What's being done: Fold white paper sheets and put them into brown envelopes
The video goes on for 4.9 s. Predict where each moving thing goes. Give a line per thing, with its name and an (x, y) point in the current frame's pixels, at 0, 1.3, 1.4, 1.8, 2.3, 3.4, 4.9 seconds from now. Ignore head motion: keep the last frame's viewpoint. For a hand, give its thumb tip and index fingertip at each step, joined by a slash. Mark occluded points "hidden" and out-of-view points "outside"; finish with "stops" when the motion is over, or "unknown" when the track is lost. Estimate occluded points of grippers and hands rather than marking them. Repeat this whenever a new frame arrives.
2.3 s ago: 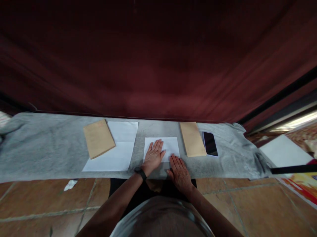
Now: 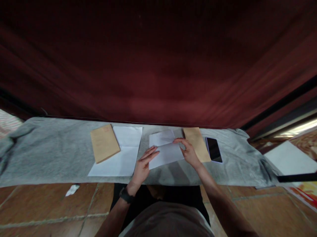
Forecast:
folded white paper sheet: (165, 151) (166, 162) (166, 162) (165, 155) (165, 160) (165, 153) (166, 147)
left hand: (152, 160)/(159, 153) (166, 151)/(166, 143) (163, 150)/(162, 142) (167, 178)/(170, 164) (155, 181)/(163, 170) (155, 159)/(155, 161) (166, 155)/(165, 147)
right hand: (178, 147)/(173, 143) (178, 177)/(171, 168) (177, 177)/(171, 169) (178, 177)/(171, 168) (179, 177)/(171, 171) (177, 158)/(177, 160) (166, 163)/(163, 155)

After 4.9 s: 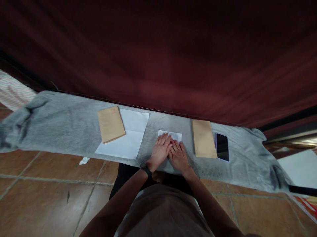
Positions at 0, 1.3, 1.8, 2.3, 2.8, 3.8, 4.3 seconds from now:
folded white paper sheet: (171, 137) (170, 141) (171, 141) (170, 139) (171, 144) (172, 149) (182, 146)
brown envelope: (111, 124) (111, 124) (111, 124) (111, 124) (111, 124) (107, 126) (151, 143)
left hand: (170, 145)/(170, 137) (164, 152)/(163, 140) (163, 139)/(163, 131) (163, 149)/(167, 142) (161, 140)/(161, 144) (108, 134)/(103, 135) (160, 154)/(153, 154)
right hand: (169, 152)/(167, 144) (174, 155)/(178, 144) (174, 153)/(176, 143) (176, 148)/(172, 144) (179, 142)/(176, 141) (182, 150)/(183, 145) (170, 149)/(166, 146)

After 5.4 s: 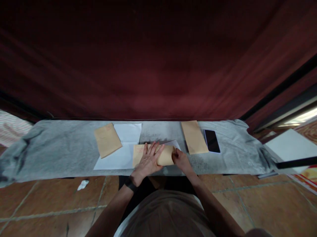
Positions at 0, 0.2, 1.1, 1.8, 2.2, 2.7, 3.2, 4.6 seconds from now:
folded white paper sheet: (173, 144) (174, 145) (170, 150) (170, 148) (170, 149) (175, 148) (175, 146) (175, 144)
brown envelope: (155, 155) (155, 155) (143, 155) (139, 160) (140, 160) (141, 157) (143, 156) (156, 150)
left hand: (161, 166)/(164, 146) (163, 164)/(164, 145) (150, 163)/(149, 143) (145, 168)/(143, 148) (147, 168)/(144, 147) (149, 164)/(148, 144) (151, 163)/(152, 144) (161, 161)/(166, 141)
right hand: (174, 155)/(171, 153) (177, 153)/(175, 149) (176, 151)/(179, 144) (180, 146)/(182, 147) (180, 148)/(179, 149) (184, 149)/(184, 152) (184, 147)/(184, 150) (175, 149)/(173, 149)

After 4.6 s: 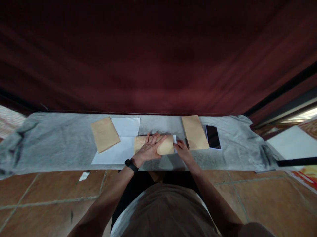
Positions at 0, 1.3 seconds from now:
brown envelope: (155, 145) (162, 139)
left hand: (160, 156)/(165, 137) (156, 149)/(151, 144)

